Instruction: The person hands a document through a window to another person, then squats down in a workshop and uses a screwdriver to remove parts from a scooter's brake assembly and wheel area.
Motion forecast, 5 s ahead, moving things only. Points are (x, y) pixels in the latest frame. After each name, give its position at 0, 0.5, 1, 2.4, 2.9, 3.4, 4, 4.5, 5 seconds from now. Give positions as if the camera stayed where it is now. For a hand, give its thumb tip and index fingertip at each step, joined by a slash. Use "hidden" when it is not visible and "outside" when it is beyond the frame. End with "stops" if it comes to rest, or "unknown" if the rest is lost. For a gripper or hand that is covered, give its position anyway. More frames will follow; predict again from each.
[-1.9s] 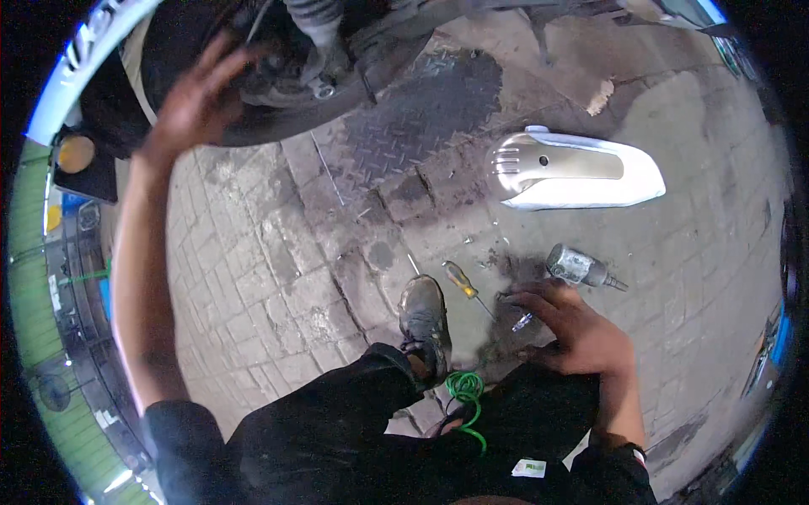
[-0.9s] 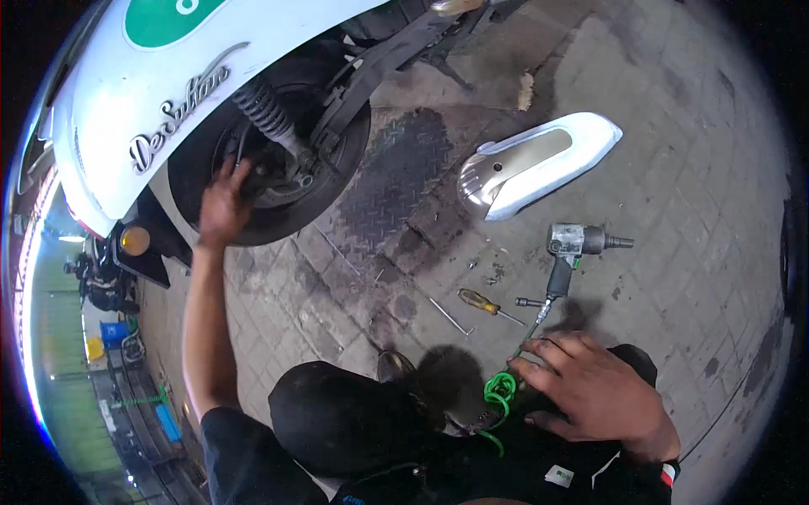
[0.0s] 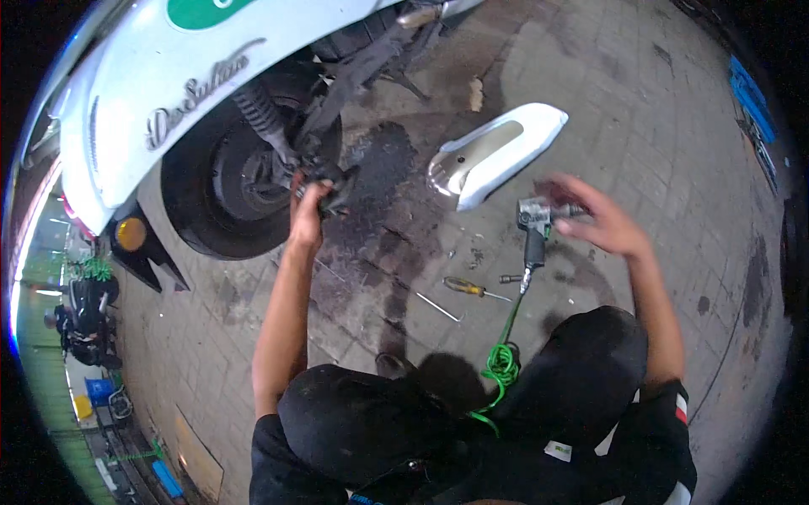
dark metal brake caliper: (322, 188) (316, 186) (318, 191) (329, 198) (329, 194) (311, 183) (319, 181) (337, 155) (356, 143)
yellow and black handled screwdriver: (474, 289) (462, 289) (349, 166) (371, 205) (384, 214) (370, 214) (363, 234) (364, 208) (383, 195)
left hand: (323, 183)/(318, 166) (282, 177)/(312, 161) (286, 188)/(317, 167) (305, 190)/(314, 169) (307, 193)/(309, 167) (258, 213)/(287, 163) (273, 221)/(297, 156) (286, 194)/(306, 127) (298, 161)/(342, 115)
right hand: (559, 242)/(547, 191) (466, 302)/(454, 276) (396, 160)/(396, 123) (388, 222)/(387, 215) (406, 226)/(390, 197) (380, 213)/(371, 223) (380, 230)/(362, 241) (395, 202)/(363, 222) (417, 177)/(400, 221)

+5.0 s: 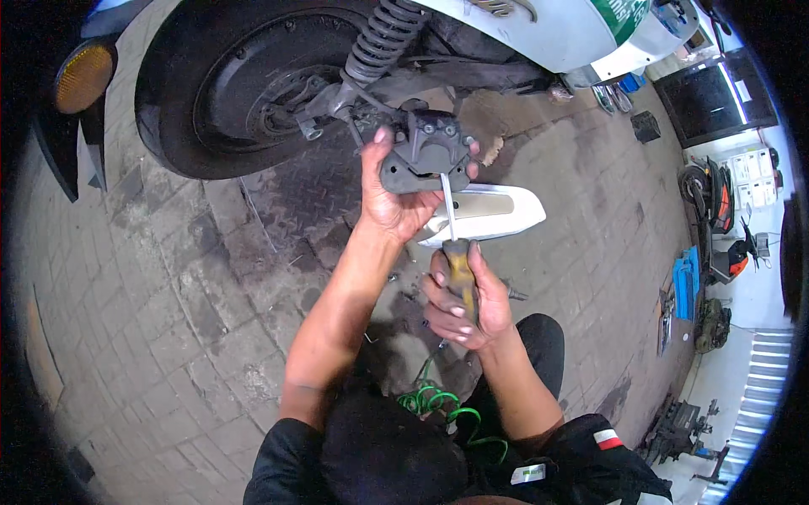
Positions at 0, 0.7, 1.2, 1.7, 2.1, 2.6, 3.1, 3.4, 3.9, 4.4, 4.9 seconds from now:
yellow and black handled screwdriver: (458, 255) (445, 248) (456, 238) (455, 240) (442, 233) (455, 233) (473, 223) (468, 241) (461, 243) (449, 238) (440, 236)
left hand: (358, 123)/(445, 118) (375, 114)/(447, 112) (411, 118)/(434, 118) (424, 124)/(435, 123) (425, 125)/(422, 125) (430, 130)/(424, 130) (409, 139)/(409, 138) (414, 126)/(420, 121) (413, 118)/(431, 115) (423, 121)/(428, 118) (419, 131)/(424, 132)
right hand: (476, 244)/(447, 282) (469, 232)/(431, 266) (471, 229)/(449, 259) (449, 237)/(441, 256) (426, 230)/(430, 252) (428, 232)/(445, 254) (448, 240)/(465, 248) (449, 247)/(456, 264) (455, 233)/(451, 250) (453, 226)/(438, 242) (439, 218)/(433, 247)

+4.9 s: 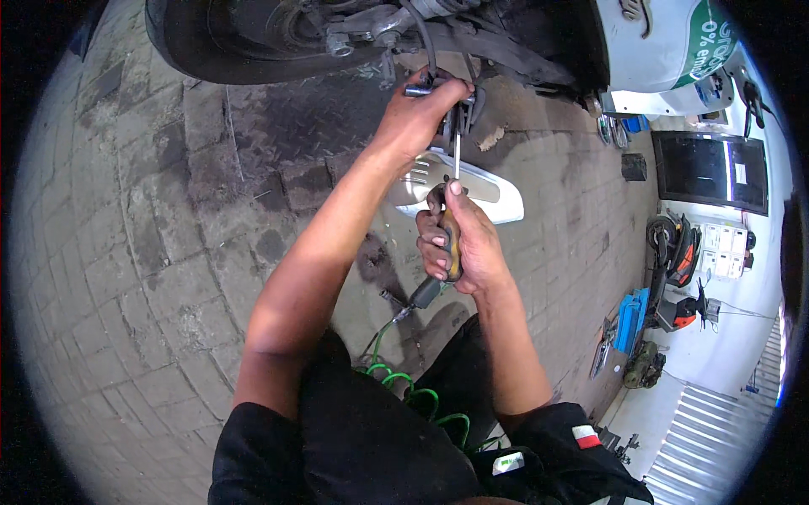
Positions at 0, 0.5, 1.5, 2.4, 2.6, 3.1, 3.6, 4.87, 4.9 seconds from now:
dark metal brake caliper: (453, 104) (431, 115) (448, 115) (450, 113) (449, 110) (441, 113) (426, 118) (417, 120) (416, 120)
yellow and black handled screwdriver: (453, 202) (462, 201) (430, 200) (442, 194) (443, 199) (430, 195) (437, 195) (418, 196) (417, 197)
left hand: (463, 87)/(461, 91) (433, 90)/(434, 93) (470, 97)/(465, 95) (465, 88)/(463, 89) (461, 88)/(463, 91) (453, 92)/(456, 95) (437, 93)/(435, 97) (418, 92)/(424, 95) (418, 92)/(423, 96)
right hand: (459, 181)/(438, 211) (446, 187)/(449, 219) (455, 192)/(416, 210) (457, 178)/(428, 208) (460, 185)/(430, 215) (431, 181)/(418, 210) (418, 219)/(424, 210) (392, 205)/(401, 207) (390, 208)/(401, 208)

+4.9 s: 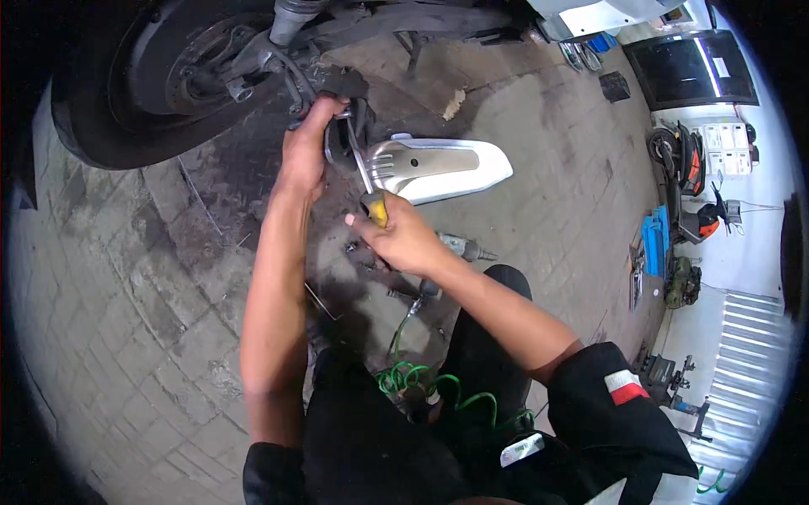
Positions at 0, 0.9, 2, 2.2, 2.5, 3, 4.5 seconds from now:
yellow and black handled screwdriver: (373, 201) (383, 195) (387, 195) (379, 193) (370, 209) (375, 224) (377, 198)
left hand: (332, 100)/(343, 99) (322, 106)/(335, 106) (322, 82)/(354, 79) (322, 88)/(345, 86) (322, 93)/(337, 91) (331, 91)/(339, 91) (335, 61)/(336, 69)
right hand: (350, 222)/(363, 217) (385, 231)/(383, 224) (386, 193)/(380, 222) (383, 187)/(371, 224) (374, 198)/(364, 234) (378, 214)/(367, 241) (397, 159)/(359, 175)

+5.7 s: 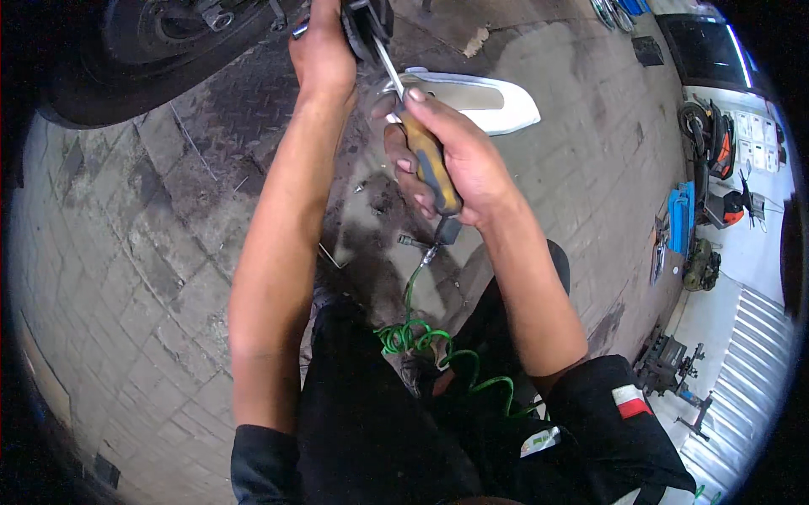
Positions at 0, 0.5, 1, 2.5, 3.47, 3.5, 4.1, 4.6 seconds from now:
dark metal brake caliper: (363, 23) (373, 24) (379, 20) (390, 0) (385, 9) (387, 9) (372, 14) (371, 22)
yellow and black handled screwdriver: (411, 120) (397, 124) (452, 67) (454, 86) (420, 103) (420, 100) (428, 84) (421, 82)
left hand: outside/(358, 1) outside outside outside outside/(393, 0) outside/(394, 1) outside/(376, 12) outside
right hand: (417, 96)/(381, 123) (380, 117)/(382, 110) (407, 65)/(427, 47) (447, 78)/(443, 51) (427, 81)/(405, 59) (424, 80)/(408, 58) (413, 84)/(422, 86) (407, 84)/(418, 91)

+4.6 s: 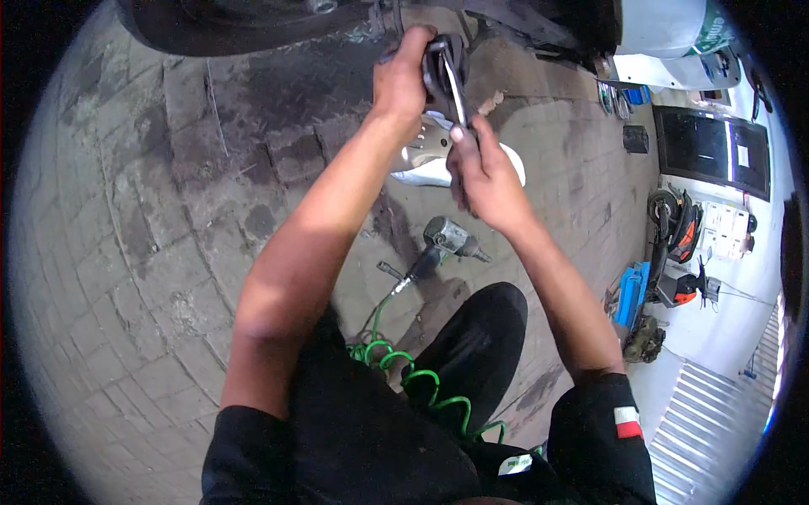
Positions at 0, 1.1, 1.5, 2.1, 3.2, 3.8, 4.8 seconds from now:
dark metal brake caliper: (439, 68) (432, 77) (440, 75) (421, 80) (408, 79) (373, 83) (383, 90)
yellow and black handled screwdriver: (463, 134) (441, 193) (431, 175) (426, 162) (422, 153) (361, 266) (354, 246)
left hand: (419, 30)/(436, 42) (423, 36)/(435, 42) (428, 36)/(445, 45) (422, 43)/(430, 54) (398, 44)/(405, 52) (365, 35)/(379, 45) (374, 41)/(392, 57)
right hand: (454, 133)/(455, 140) (460, 173)/(431, 201) (456, 150)/(420, 177) (432, 140)/(414, 172) (407, 179)/(424, 156) (375, 253)/(386, 247) (311, 257)/(313, 246)

